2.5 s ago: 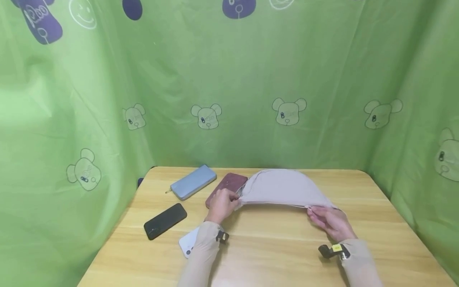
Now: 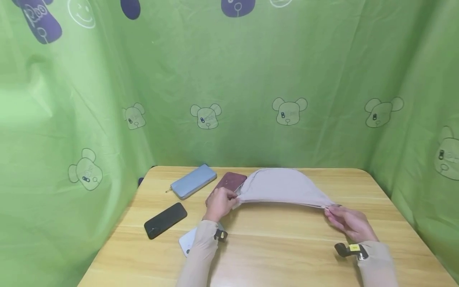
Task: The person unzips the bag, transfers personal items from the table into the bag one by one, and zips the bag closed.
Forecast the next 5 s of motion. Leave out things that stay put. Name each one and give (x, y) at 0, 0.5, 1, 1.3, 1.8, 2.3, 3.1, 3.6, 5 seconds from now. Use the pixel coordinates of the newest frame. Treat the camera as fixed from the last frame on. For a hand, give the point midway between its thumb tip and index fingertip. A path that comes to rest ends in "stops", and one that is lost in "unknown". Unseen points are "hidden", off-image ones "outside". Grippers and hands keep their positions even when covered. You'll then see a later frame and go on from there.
pale lilac zippered bag: (282, 188) (284, 189) (295, 192) (302, 195) (305, 201) (307, 207) (303, 207) (301, 202) (303, 196)
left hand: (249, 197) (252, 198) (259, 196) (263, 193) (264, 188) (266, 187) (273, 195) (285, 215) (225, 192)
right hand: (338, 207) (342, 209) (355, 218) (360, 229) (350, 240) (333, 248) (323, 209) (309, 211) (315, 205)

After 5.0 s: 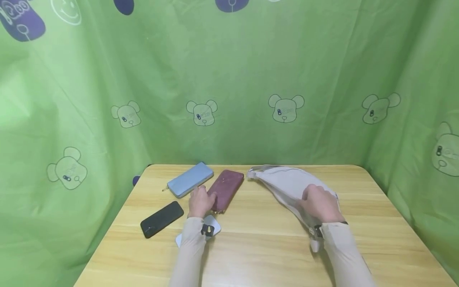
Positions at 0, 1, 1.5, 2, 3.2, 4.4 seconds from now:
maroon wallet: (225, 190) (225, 190) (223, 190) (223, 190) (226, 190) (247, 198)
left hand: (222, 190) (223, 196) (225, 198) (223, 195) (226, 192) (245, 195)

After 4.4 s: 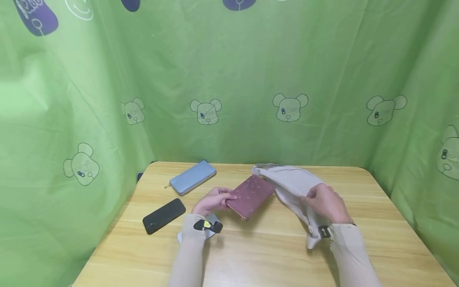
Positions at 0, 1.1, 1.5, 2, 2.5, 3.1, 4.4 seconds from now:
maroon wallet: (250, 196) (271, 197) (278, 197) (283, 201) (281, 203) (277, 202) (279, 199)
left hand: (247, 195) (269, 198) (278, 200) (282, 203) (285, 205) (289, 209) (294, 204)
right hand: (315, 201) (311, 201) (308, 201) (307, 202) (305, 205) (300, 204) (298, 197)

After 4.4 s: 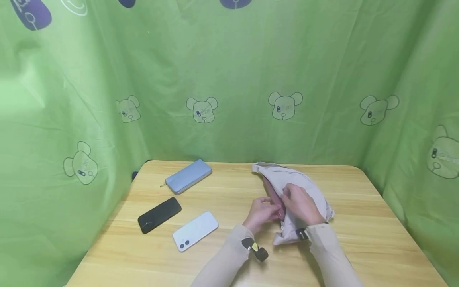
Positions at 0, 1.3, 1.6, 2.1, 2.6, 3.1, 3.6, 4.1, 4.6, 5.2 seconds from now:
maroon wallet: (274, 198) hidden hidden hidden (285, 206) (292, 206) (295, 208) stops
left hand: (289, 202) (293, 202) (295, 204) (297, 206) (296, 209) (303, 207) (306, 211) (288, 199) (244, 177) (196, 174)
right hand: (293, 195) (292, 194) (291, 194) (291, 193) (299, 195) (303, 196) (305, 198) stops

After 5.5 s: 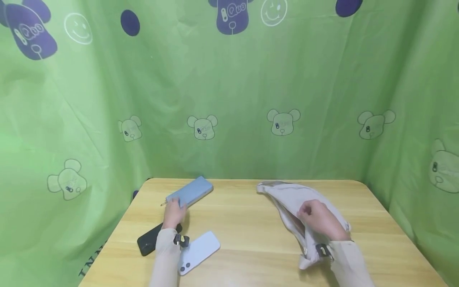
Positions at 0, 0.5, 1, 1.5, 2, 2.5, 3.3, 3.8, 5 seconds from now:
light blue wallet: (190, 193) (193, 196) (192, 197) (193, 199) (191, 199) (194, 199) (197, 197) (201, 194) (209, 190)
left hand: (194, 199) (196, 201) (195, 203) (195, 204) (197, 206) (196, 202) (201, 201) (204, 200) (211, 197)

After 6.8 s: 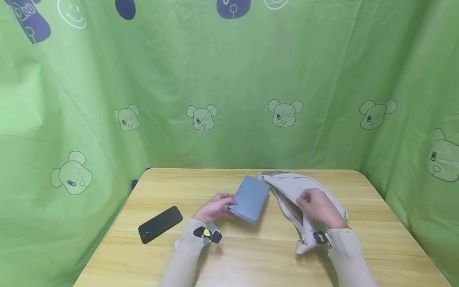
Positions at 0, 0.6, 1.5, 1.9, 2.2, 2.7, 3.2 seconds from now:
light blue wallet: (250, 199) (261, 203) (278, 204) (279, 203) (280, 203) (282, 200) (283, 206)
left hand: (249, 200) (261, 204) (280, 208) (285, 209) (289, 209) (293, 208) (293, 212)

